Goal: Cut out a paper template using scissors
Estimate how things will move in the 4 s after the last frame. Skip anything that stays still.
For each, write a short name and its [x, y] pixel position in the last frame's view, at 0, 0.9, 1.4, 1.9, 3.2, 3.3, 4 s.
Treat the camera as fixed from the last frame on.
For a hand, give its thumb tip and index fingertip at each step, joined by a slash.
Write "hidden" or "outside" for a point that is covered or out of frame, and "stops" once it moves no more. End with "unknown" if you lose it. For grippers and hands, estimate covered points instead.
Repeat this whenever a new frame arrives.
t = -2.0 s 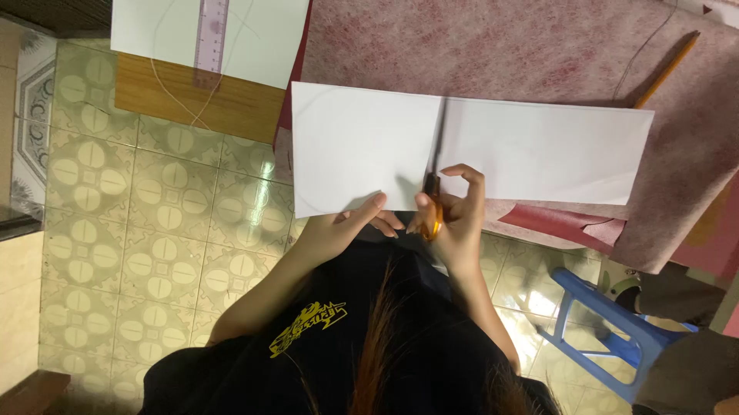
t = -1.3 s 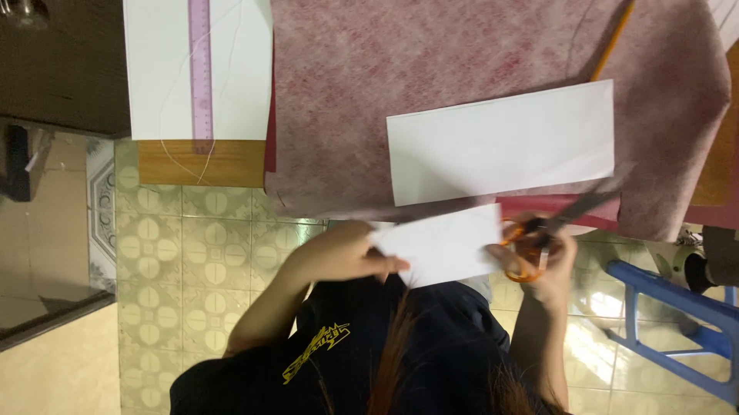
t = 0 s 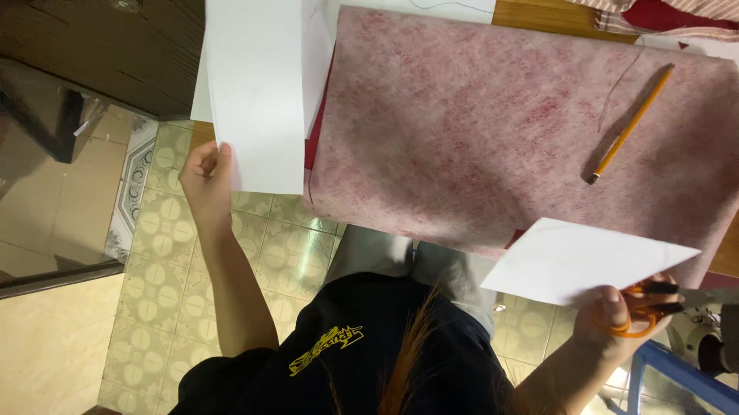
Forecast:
orange-handled scissors: [670, 300] outside outside outside [561, 30] [563, 30] [568, 30]
white paper template with pencilled curves: [583, 262] outside outside outside outside outside outside
left hand: [226, 147]/[225, 142] outside [483, 5]/outside outside outside outside outside
right hand: [613, 292]/[657, 280] outside [576, 3]/outside [586, 5]/outside [541, 33]/[543, 42] [542, 32]/[542, 43] [549, 27]/[548, 40]

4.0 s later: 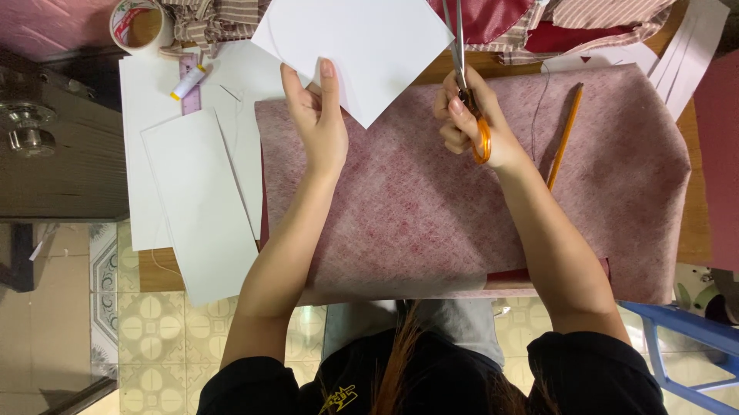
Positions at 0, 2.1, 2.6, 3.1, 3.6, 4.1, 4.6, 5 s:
orange-handled scissors: [468, 98] hidden hidden hidden [537, 97] [525, 63] [511, 74] [511, 74]
white paper template with pencilled curves: [353, 46] hidden hidden [440, 120] [437, 107] [414, 73] [389, 52] [390, 53]

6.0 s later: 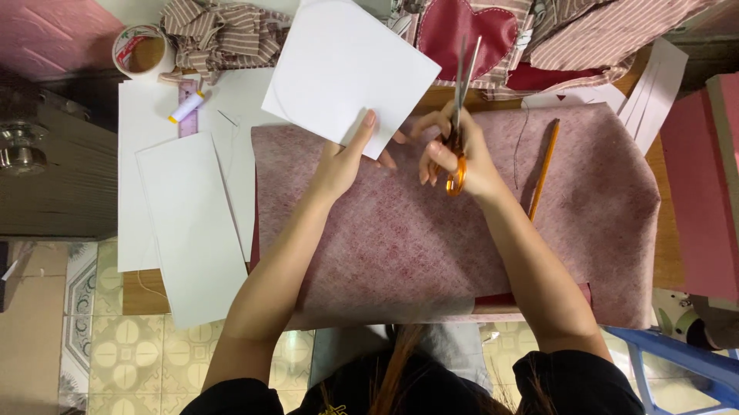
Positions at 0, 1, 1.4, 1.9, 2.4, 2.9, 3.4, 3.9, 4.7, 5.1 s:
orange-handled scissors: [456, 129] [447, 128] [465, 119] [451, 121] [448, 126] [448, 126] [466, 112] [495, 96] [516, 91] [483, 103]
white paper template with pencilled curves: [349, 76] [368, 87] [355, 77] [350, 76] [354, 76] [353, 77] [358, 79] [410, 75] [426, 107] [404, 95]
left hand: [377, 114]/[393, 139] [396, 123]/[400, 152] [385, 127]/[398, 140] [378, 122]/[388, 149] [379, 124]/[391, 112] [379, 123]/[391, 111] [380, 125]/[386, 147] [390, 134]/[381, 144] [387, 145]/[387, 137] [369, 113]/[368, 91]
right hand: [430, 142]/[441, 131] [415, 140]/[423, 106] [424, 129]/[460, 64] [425, 137]/[455, 68] [430, 142]/[443, 80] [435, 143]/[443, 78] [438, 115]/[477, 62] [465, 95]/[482, 75] [485, 94]/[498, 74] [448, 111]/[467, 87]

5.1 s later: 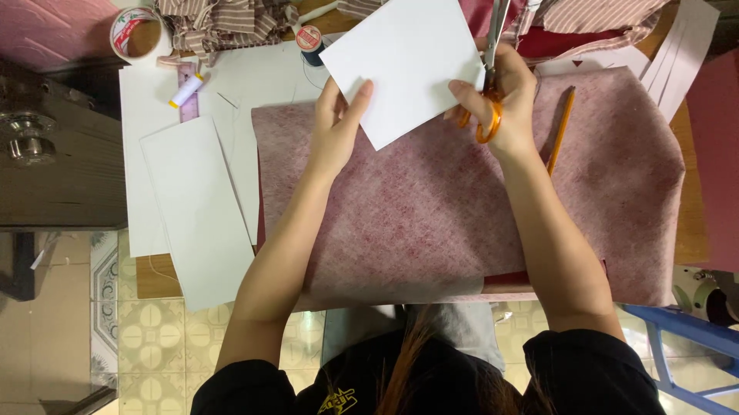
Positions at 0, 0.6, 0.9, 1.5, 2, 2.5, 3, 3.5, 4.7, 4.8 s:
orange-handled scissors: [490, 71] [490, 71] [464, 75] [436, 103] [440, 99] [450, 92] [465, 81] [534, 47] [491, 68] [480, 74]
white paper template with pencilled curves: [404, 67] [394, 42] [354, 29] [358, 33] [368, 35] [387, 46] [398, 56] [412, 50] [400, 37] [397, 35]
left hand: [368, 88]/[367, 64] [367, 89]/[368, 69] [345, 78]/[334, 49] [348, 78]/[332, 49] [360, 83]/[341, 54] [400, 113]/[384, 91] [410, 122]/[400, 87] [404, 121]/[400, 112] [360, 86]/[354, 71] [358, 81]/[350, 73]
right hand: [452, 82]/[472, 54] [461, 74]/[470, 41] [434, 97]/[439, 50] [413, 134]/[412, 104] [413, 132]/[411, 91] [416, 121]/[420, 74] [434, 106]/[448, 50] [504, 40]/[515, 33] [456, 86]/[475, 55] [449, 96]/[461, 64]

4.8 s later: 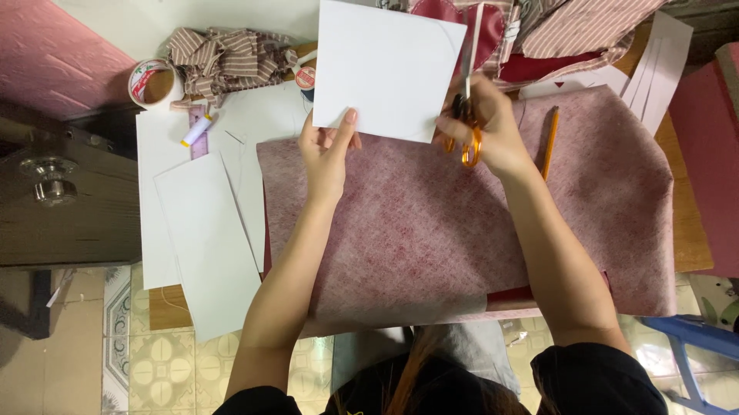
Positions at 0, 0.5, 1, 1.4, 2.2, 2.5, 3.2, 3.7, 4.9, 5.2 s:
orange-handled scissors: [465, 101] [494, 83] [500, 80] [442, 114] [446, 121] [452, 121] [461, 112] [438, 124] [446, 123] [447, 122]
white paper template with pencilled curves: [386, 71] [396, 70] [389, 93] [366, 86] [383, 96] [388, 103] [374, 94] [359, 96] [387, 112] [387, 113]
left hand: [353, 114]/[346, 107] [380, 140]/[375, 116] [395, 146]/[403, 157] [392, 130]/[402, 163] [409, 141]/[415, 186] [412, 145]/[417, 188] [397, 133]/[411, 177] [404, 139]/[411, 170] [429, 152]/[412, 195] [430, 154]/[407, 196]
right hand: [438, 123]/[446, 94] [462, 94]/[477, 64] [471, 89]/[477, 60] [426, 129]/[430, 115] [426, 130]/[427, 123] [434, 128]/[433, 102] [447, 123]/[444, 94] [413, 142]/[406, 122] [429, 133]/[431, 129] [427, 133]/[432, 129]

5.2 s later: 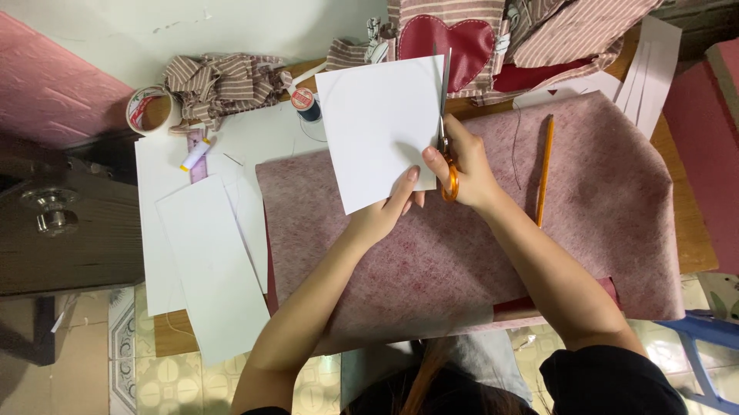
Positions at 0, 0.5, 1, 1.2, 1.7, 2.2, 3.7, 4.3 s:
orange-handled scissors: [443, 136] [445, 135] [462, 121] [462, 126] [447, 131] [447, 132] [437, 137] [436, 140]
white paper template with pencilled curves: [383, 131] [384, 136] [398, 140] [387, 136] [385, 136] [386, 139] [379, 134] [369, 132]
left hand: [429, 170]/[408, 212] [434, 172]/[408, 214] [439, 192]/[425, 207] [429, 176]/[418, 213] [434, 177]/[416, 211] [435, 184]/[424, 195] [426, 172]/[412, 211] [420, 166]/[417, 207]
right hand: [424, 148]/[429, 143] [427, 146]/[432, 140] [445, 129]/[444, 124] [447, 132]/[437, 122] [432, 142]/[429, 134] [427, 139]/[430, 136] [420, 151]/[421, 137] [417, 150]/[412, 135]

